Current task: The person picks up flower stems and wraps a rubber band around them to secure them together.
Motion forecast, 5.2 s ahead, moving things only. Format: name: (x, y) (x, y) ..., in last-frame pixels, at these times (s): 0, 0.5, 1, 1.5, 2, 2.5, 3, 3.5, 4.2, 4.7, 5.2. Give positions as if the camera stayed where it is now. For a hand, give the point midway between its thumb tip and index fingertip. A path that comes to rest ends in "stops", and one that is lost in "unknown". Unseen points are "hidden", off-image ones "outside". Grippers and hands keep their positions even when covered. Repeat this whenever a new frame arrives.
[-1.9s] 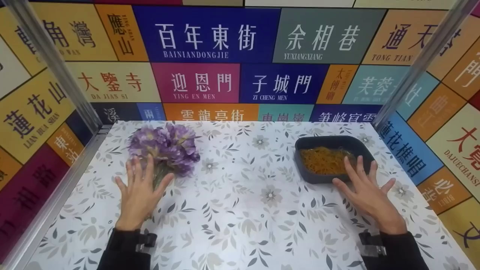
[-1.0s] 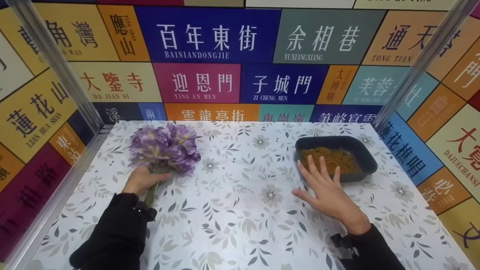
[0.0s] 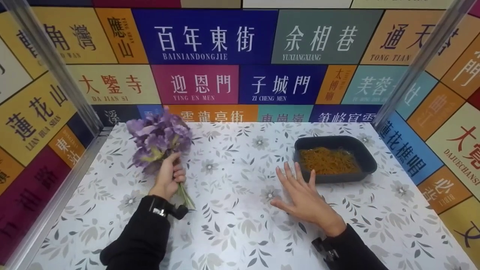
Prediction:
bunch of purple flowers: (163, 148) (167, 149) (187, 164) (195, 171) (193, 169) (195, 170) (195, 170) (196, 173) (195, 170) stops
left hand: (185, 155) (199, 157) (222, 167) (232, 174) (226, 168) (228, 173) (226, 169) (226, 172) (222, 168) stops
right hand: (279, 181) (263, 185) (247, 190) (262, 198) (260, 196) (257, 199) (261, 195) (259, 198) (285, 171) (326, 148) (327, 157)

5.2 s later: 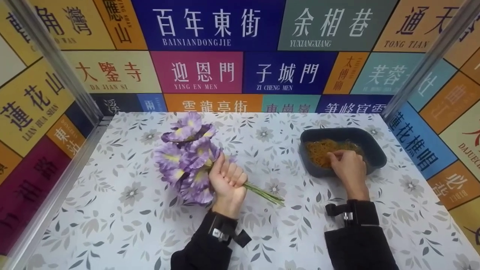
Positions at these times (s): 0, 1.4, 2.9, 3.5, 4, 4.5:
yellow rubber band: hidden (325, 139) (278, 193) (277, 192) (283, 198) (277, 191)
right hand: (335, 150) (335, 136) (283, 187) (283, 183) (290, 190) (279, 180)

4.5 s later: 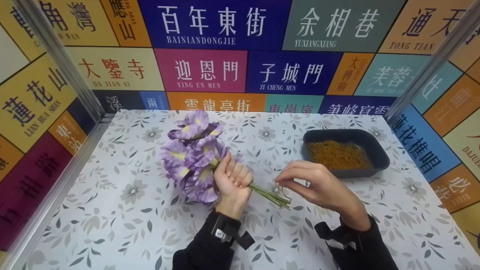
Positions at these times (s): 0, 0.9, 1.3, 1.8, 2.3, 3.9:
bunch of purple flowers: (205, 161) (212, 162) (189, 161) (177, 163) (179, 162) (185, 162)
yellow rubber band: (281, 191) (265, 180) (251, 184) (247, 190) (253, 182) (256, 192)
left hand: (233, 161) (240, 163) (217, 158) (205, 157) (208, 157) (216, 160)
right hand: (283, 181) (265, 167) (251, 181) (250, 206) (264, 193) (252, 198)

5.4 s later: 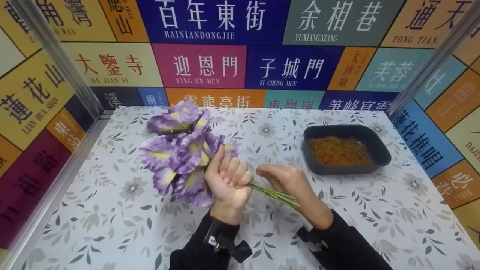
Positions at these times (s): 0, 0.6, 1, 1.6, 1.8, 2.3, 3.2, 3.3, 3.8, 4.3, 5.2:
bunch of purple flowers: (197, 158) (179, 159) (177, 155) (186, 155) (183, 154) (177, 155) (180, 152) (183, 153) (204, 155) stops
yellow rubber band: (267, 190) (251, 188) (257, 187) (271, 190) (269, 190) (267, 190) (263, 190) (263, 191) (275, 203) (271, 202) hidden
left hand: (226, 157) (206, 155) (212, 157) (219, 158) (217, 159) (212, 158) (214, 155) (216, 155) (233, 159) stops
right hand: (264, 169) (246, 207) (265, 199) (296, 181) (300, 187) (302, 195) (295, 189) (293, 189) (278, 190) (278, 195) (271, 200)

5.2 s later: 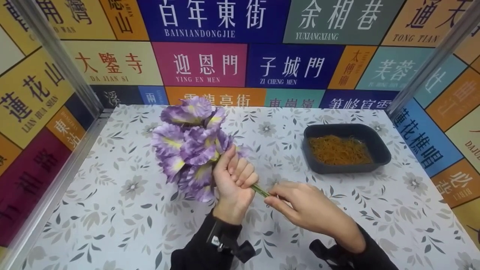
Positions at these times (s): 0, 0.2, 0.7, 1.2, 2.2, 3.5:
bunch of purple flowers: (203, 154) (203, 153) (208, 146) (223, 135) (254, 121) hidden
left hand: (236, 156) (236, 155) (240, 151) (255, 148) (266, 146) unknown
right hand: (271, 198) (271, 198) (270, 201) (267, 197) (271, 185) unknown

